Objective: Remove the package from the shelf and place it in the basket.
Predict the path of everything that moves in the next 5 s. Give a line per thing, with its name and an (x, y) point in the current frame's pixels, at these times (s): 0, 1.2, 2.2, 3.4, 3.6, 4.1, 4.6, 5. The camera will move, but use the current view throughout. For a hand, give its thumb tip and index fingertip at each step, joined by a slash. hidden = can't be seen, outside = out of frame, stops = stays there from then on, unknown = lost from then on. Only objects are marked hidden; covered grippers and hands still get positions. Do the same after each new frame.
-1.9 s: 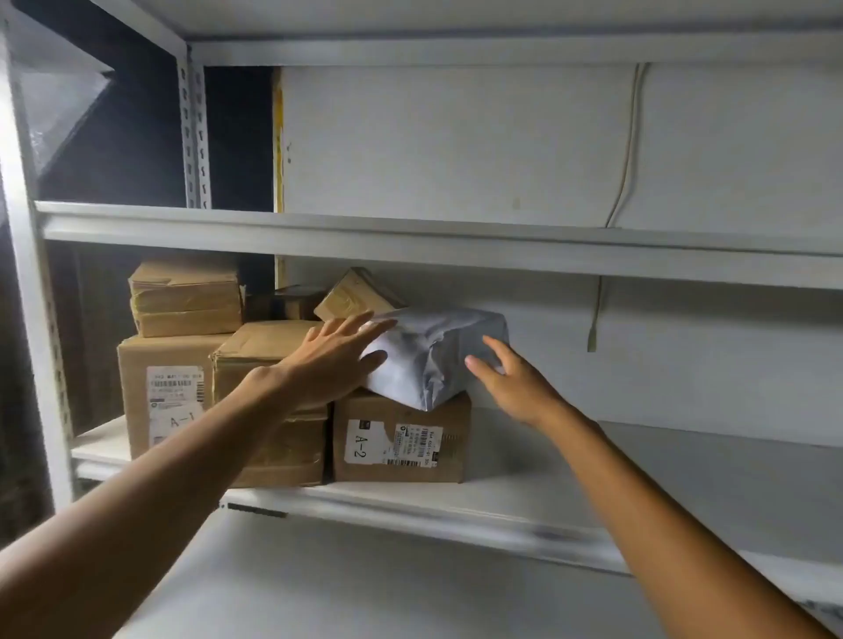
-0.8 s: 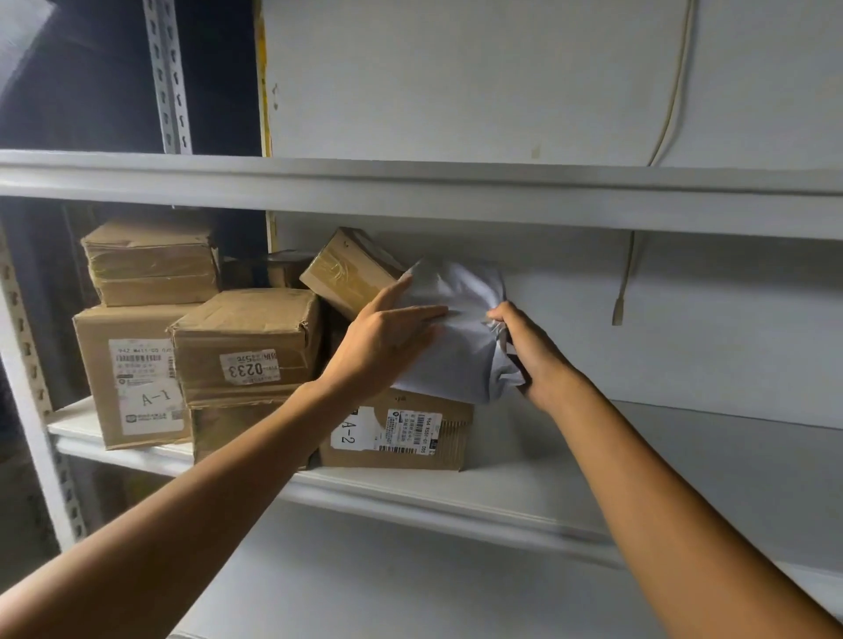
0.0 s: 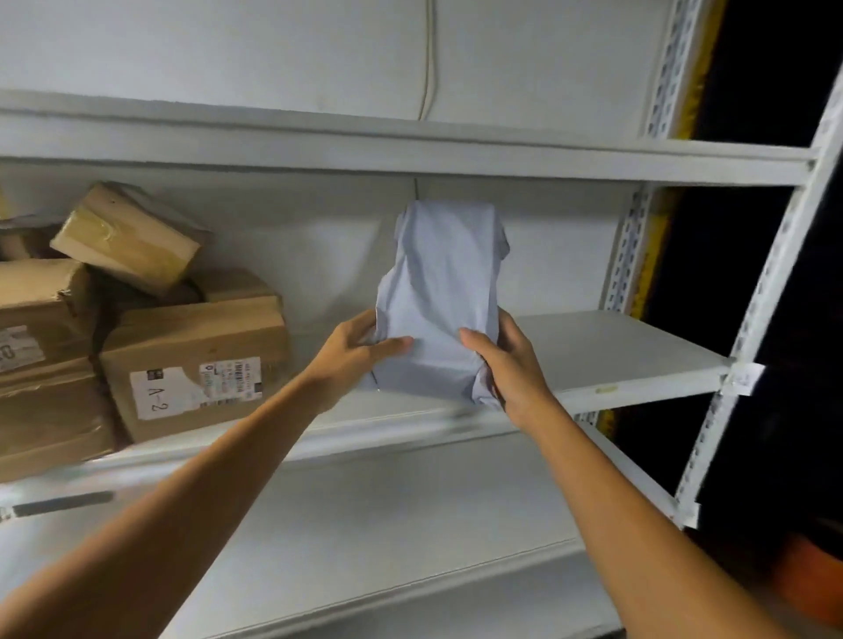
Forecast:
pale gray plastic mailer package: (441, 300) outside outside outside stops
left hand: (414, 343)/(411, 320) outside outside outside outside (652, 494)/(655, 449) (323, 416)/(337, 367) (32, 401)/(66, 345)
right hand: (459, 334)/(468, 307) outside outside outside outside (715, 507)/(711, 458) (383, 394)/(393, 345) (194, 367)/(210, 315)

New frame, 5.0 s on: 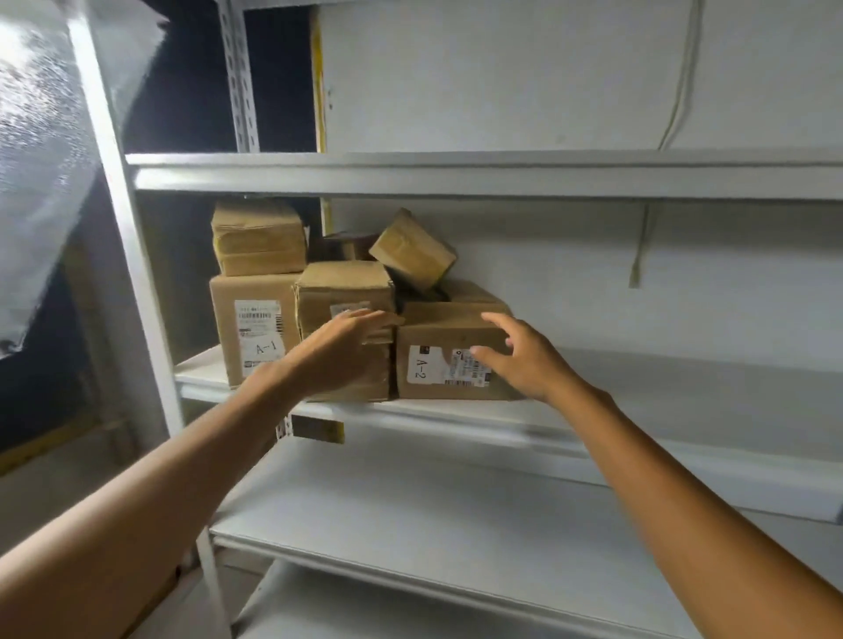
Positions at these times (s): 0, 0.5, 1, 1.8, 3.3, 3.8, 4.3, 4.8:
flat cardboard box labeled 0233: (344, 295) (344, 295) (344, 299) (334, 311) outside outside hidden hidden
left hand: (380, 348)/(400, 316) (319, 314)/(326, 269) (323, 314)/(324, 275) (301, 302)/(306, 309) outside outside unknown
right hand: (471, 345)/(480, 310) (367, 294)/(376, 266) (359, 275)/(382, 266) (368, 289)/(369, 288) outside unknown

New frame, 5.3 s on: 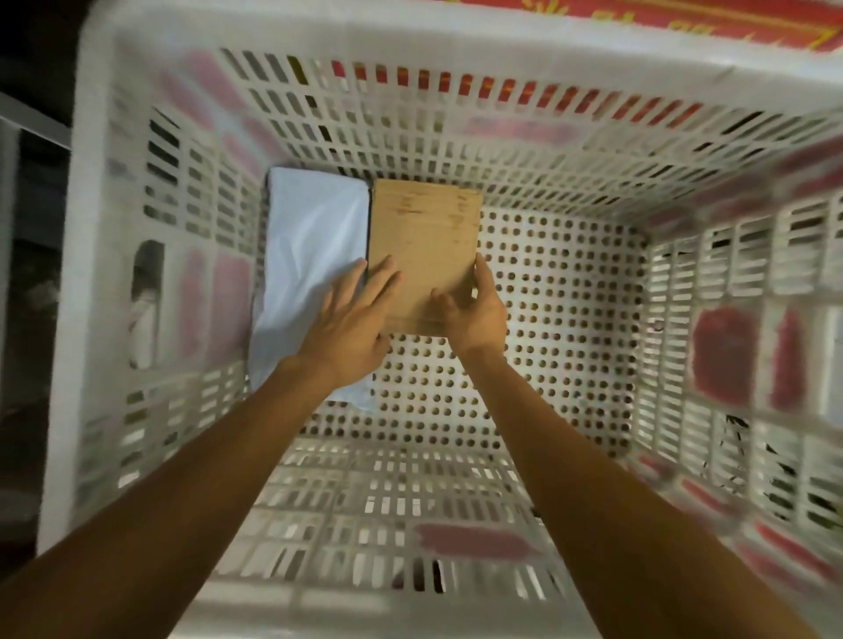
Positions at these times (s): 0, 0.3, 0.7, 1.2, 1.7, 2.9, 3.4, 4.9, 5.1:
flat cardboard box labeled 0233: (423, 256) (417, 273) stops
left hand: (385, 332)/(398, 269) (372, 333)/(381, 258) outside unknown
right hand: (442, 290)/(478, 257) (437, 315)/(461, 274) outside/(24, 106) unknown

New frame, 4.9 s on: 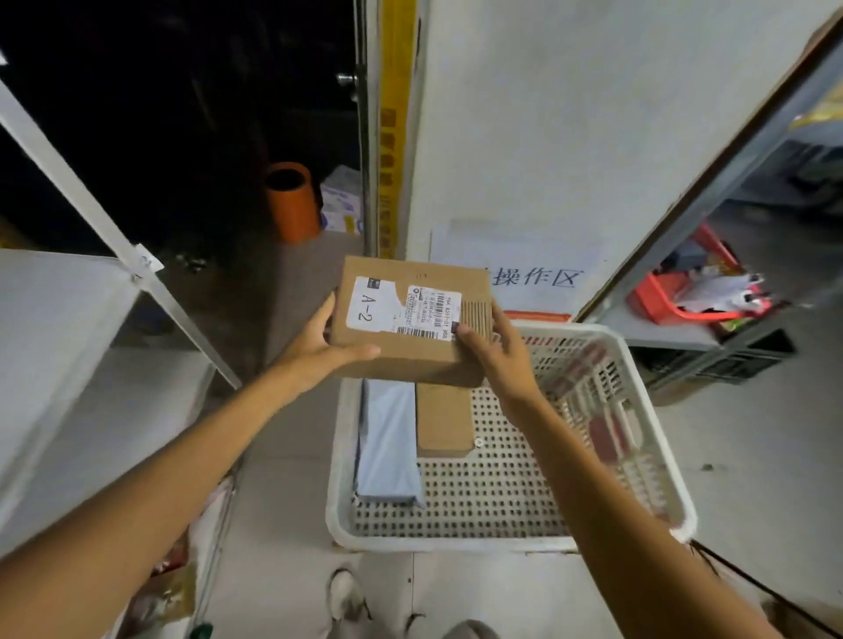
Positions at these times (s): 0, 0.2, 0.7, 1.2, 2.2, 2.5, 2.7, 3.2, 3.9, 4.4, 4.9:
cardboard box labeled A-2: (412, 319) (467, 349) (529, 392) (510, 399) (517, 414) stops
left hand: (381, 348)/(356, 291) (442, 375)/(424, 321) (517, 417)/(499, 362) (489, 422)/(484, 396) (478, 395)/(478, 373) (326, 305)/(331, 265) outside unknown
right hand: (459, 328)/(470, 298) (511, 357)/(517, 330) (563, 400)/(567, 390) (537, 409)/(545, 396) (508, 383)/(509, 370) (374, 291)/(378, 266) (106, 219)/(116, 153) unknown

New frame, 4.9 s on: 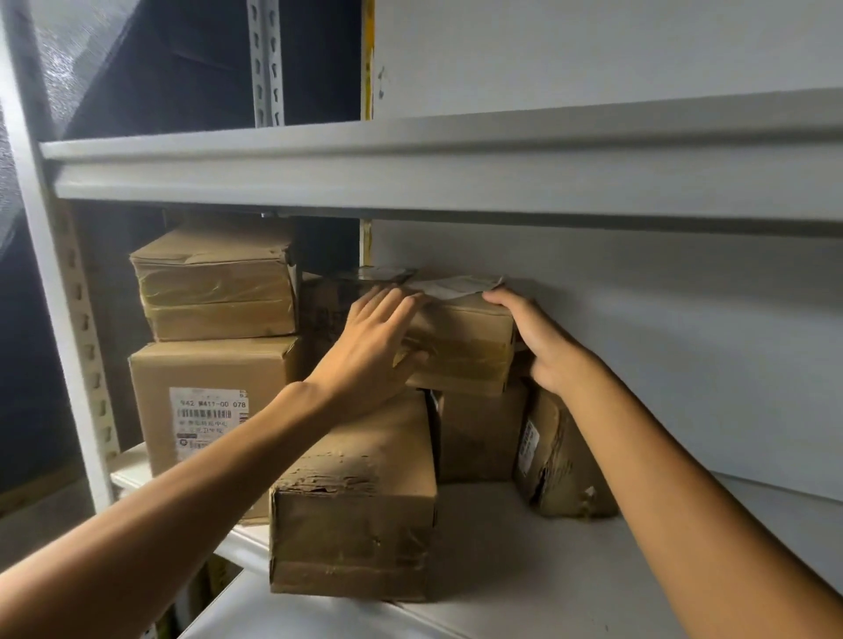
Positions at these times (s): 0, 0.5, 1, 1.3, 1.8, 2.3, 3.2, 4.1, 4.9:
yellow-taped cardboard box with diagonal label: (454, 335) (462, 330) (432, 369) (438, 368) (488, 370) outside hidden hidden hidden
left hand: (425, 350)/(427, 292) (416, 354)/(429, 295) (378, 371)/(401, 350) (386, 360)/(385, 306) (434, 458)/(424, 348) outside unknown
right hand: (478, 291)/(474, 309) (479, 307)/(491, 309) (455, 349)/(496, 322) (459, 363)/(486, 351) (513, 458)/(551, 391) outside unknown

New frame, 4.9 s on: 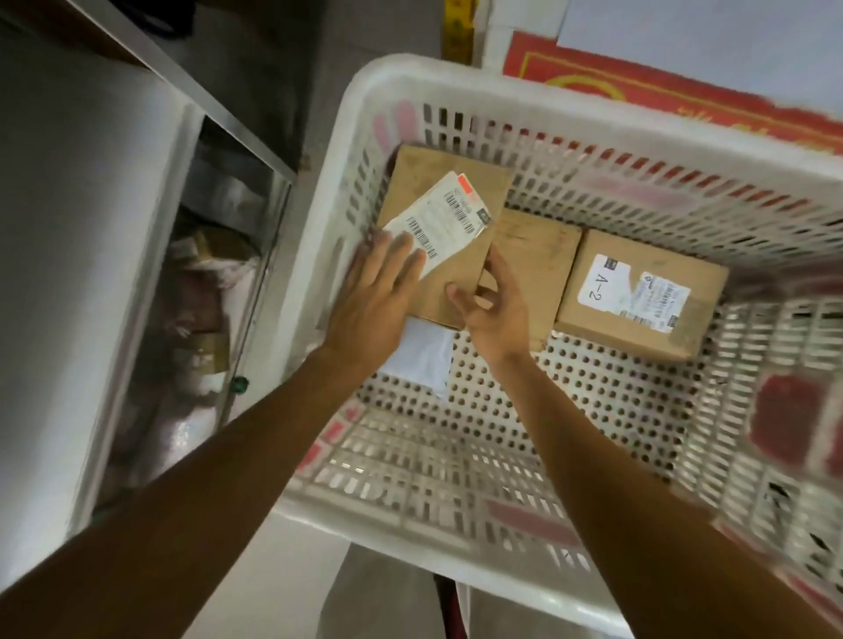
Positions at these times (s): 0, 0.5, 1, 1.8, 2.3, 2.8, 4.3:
yellow-taped cardboard box with diagonal label: (440, 235) (392, 294) stops
left hand: (398, 304)/(415, 253) (418, 301)/(435, 243) unknown
right hand: (450, 283)/(479, 244) (473, 295)/(479, 274) unknown

